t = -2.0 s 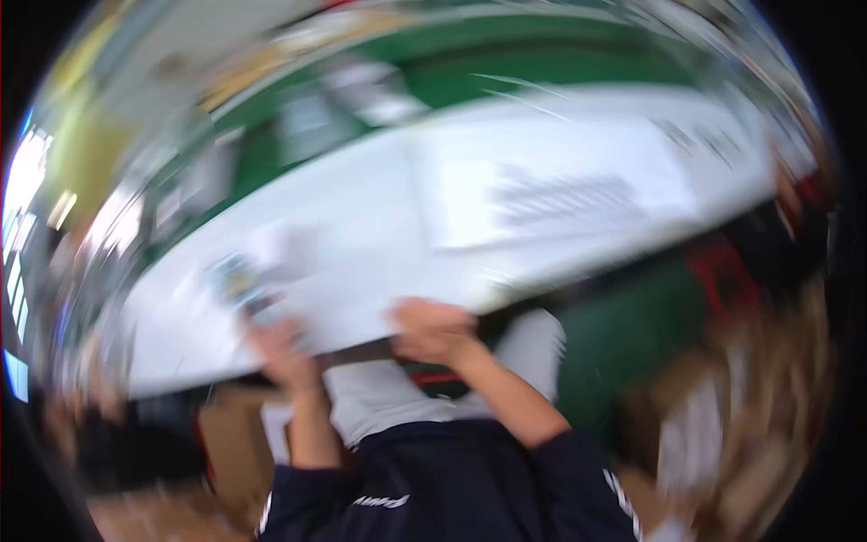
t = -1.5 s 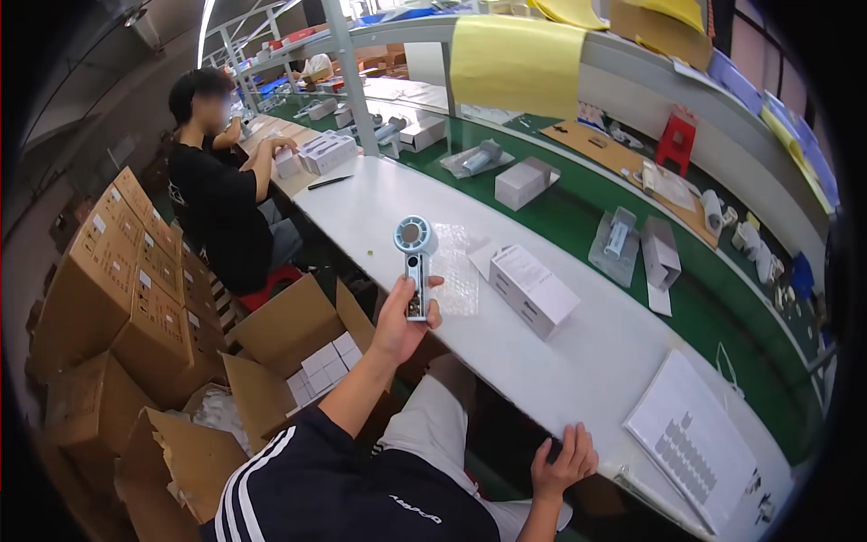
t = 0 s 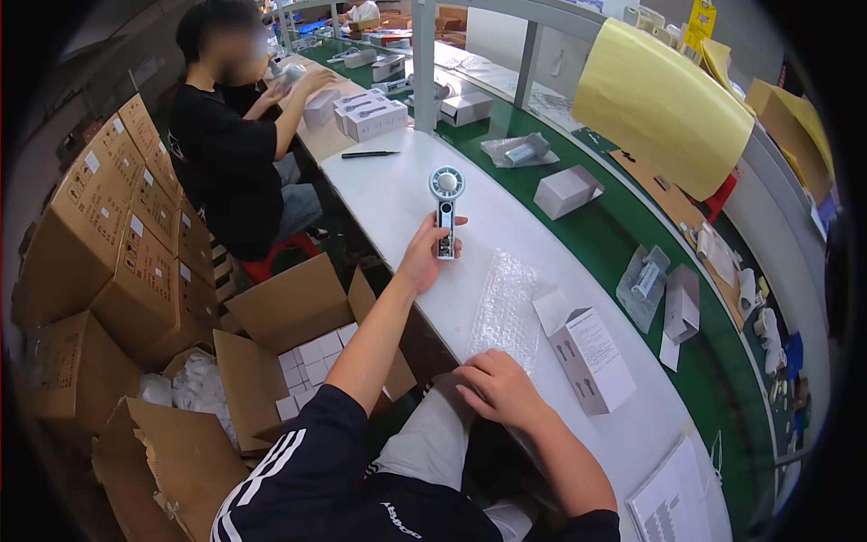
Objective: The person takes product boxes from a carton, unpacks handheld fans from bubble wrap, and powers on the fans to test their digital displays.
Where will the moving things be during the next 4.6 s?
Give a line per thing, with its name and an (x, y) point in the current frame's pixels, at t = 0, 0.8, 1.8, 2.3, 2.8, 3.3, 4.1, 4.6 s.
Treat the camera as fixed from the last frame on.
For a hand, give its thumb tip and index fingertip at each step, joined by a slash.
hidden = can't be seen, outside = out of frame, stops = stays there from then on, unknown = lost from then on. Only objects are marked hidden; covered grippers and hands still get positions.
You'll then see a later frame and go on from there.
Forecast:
light blue handheld fan: (446, 210) (455, 163) (451, 142) (440, 147) (440, 130) (439, 130) (436, 129) (429, 132)
left hand: (443, 230)/(452, 216) (462, 171)/(459, 173) (450, 141)/(460, 146) (430, 145)/(445, 139) (430, 131)/(445, 126) (430, 132)/(440, 123) (419, 131)/(446, 121) (421, 135)/(444, 127)
right hand: (466, 391)/(462, 375) (473, 395)/(465, 379) (472, 379)/(467, 358) (472, 381)/(468, 360) (472, 378)/(468, 356) stops

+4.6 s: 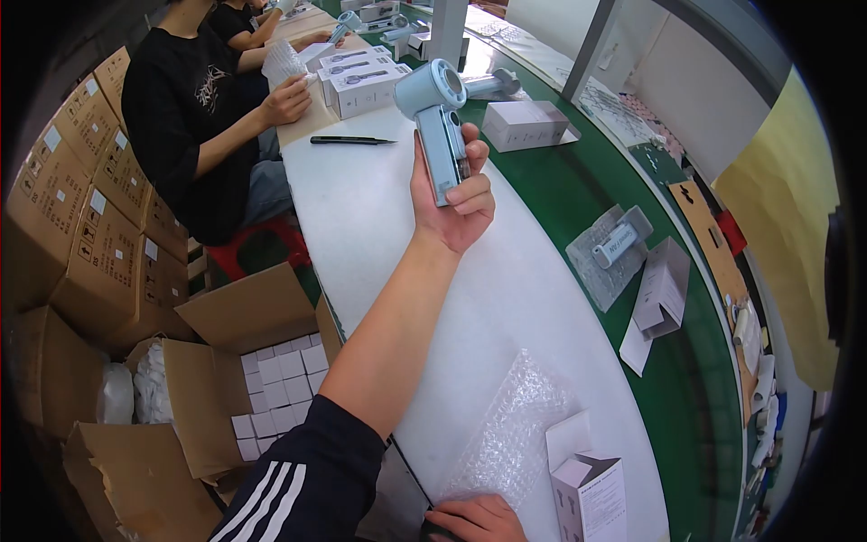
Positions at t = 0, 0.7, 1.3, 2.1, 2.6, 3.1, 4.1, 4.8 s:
light blue handheld fan: (438, 129) (439, 129) (445, 129) (429, 127) (437, 126) (475, 144) (478, 158) (519, 199)
left hand: (422, 131)/(468, 125) (439, 139)/(467, 127) (446, 140)/(465, 147) (401, 132)/(456, 130) (409, 132)/(468, 135) (452, 135)/(497, 155) (457, 145)/(501, 167) (522, 195)/(525, 219)

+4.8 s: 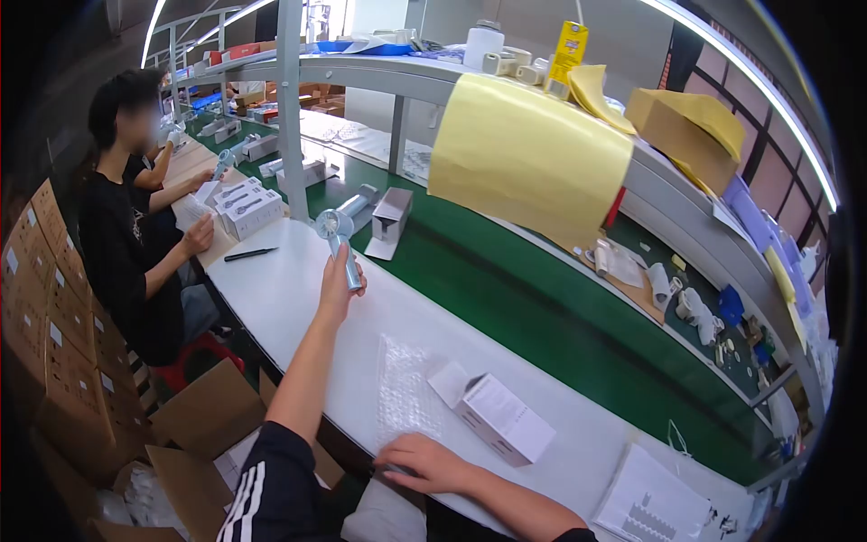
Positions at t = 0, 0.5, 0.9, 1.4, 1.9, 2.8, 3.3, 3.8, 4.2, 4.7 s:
light blue handheld fan: (343, 248) (368, 332) (323, 282) (370, 350) (386, 362) (478, 279) (457, 310) (389, 282) (451, 262) (448, 291)
clear bubble wrap bag: (408, 386) (408, 386) (408, 386) (408, 386) (386, 382) (522, 336) (503, 353) (460, 321) (506, 312) (488, 299)
white product box with open flap: (505, 420) (505, 420) (505, 420) (505, 420) (505, 420) (505, 420) (520, 411) (540, 398) (541, 402) (564, 264)
left hand: (340, 244)/(352, 258) (395, 364)/(378, 374) (366, 342)/(362, 353) (398, 400)/(369, 400) (424, 417)/(376, 393) (519, 346)/(523, 308) (498, 371)/(499, 336) (472, 351)/(465, 308) (514, 326)/(494, 293) (485, 300)/(474, 289)
right hand: (390, 473)/(381, 462) (399, 479)/(394, 470) (407, 465)/(400, 449) (407, 464)/(404, 457) (407, 474)/(407, 468) (467, 477)/(482, 451) (534, 451)/(565, 411) (545, 442)/(580, 411) (545, 440)/(582, 412) (569, 284)/(594, 273)

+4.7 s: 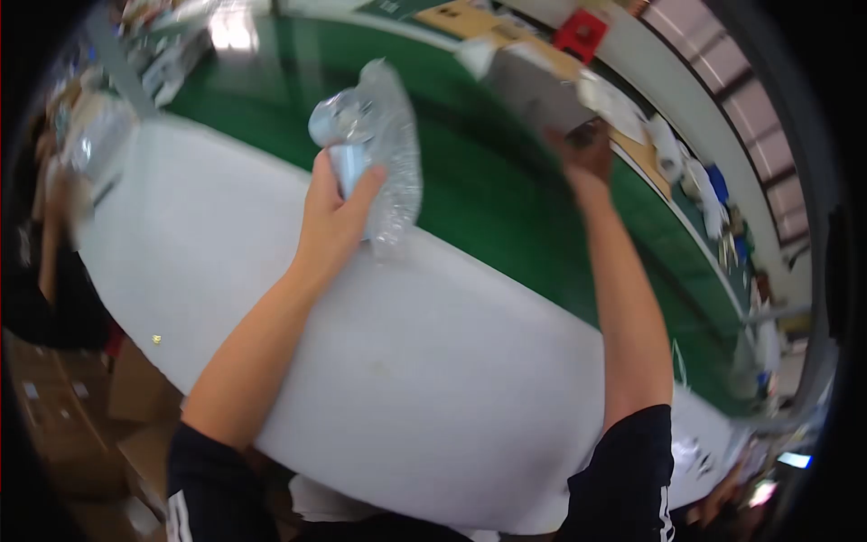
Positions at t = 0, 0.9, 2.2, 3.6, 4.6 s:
light blue handheld fan: (345, 149) (496, 196) (454, 22) stops
clear bubble wrap bag: (389, 160) (363, 119) (459, 26) stops
white product box with open flap: (538, 95) (522, 55) stops
pair of closed white product boxes: hidden hidden hidden (198, 415) (156, 430)
left hand: (374, 168)/(356, 146) (321, 154)/(317, 143) (288, 157)/(287, 178) (207, 405)/(189, 401) (144, 429)/(126, 432)
right hand: (547, 128)/(590, 115) (347, 192)/(357, 122) (303, 197)/(304, 183) (338, 447)/(326, 417) (355, 458)/(359, 432)

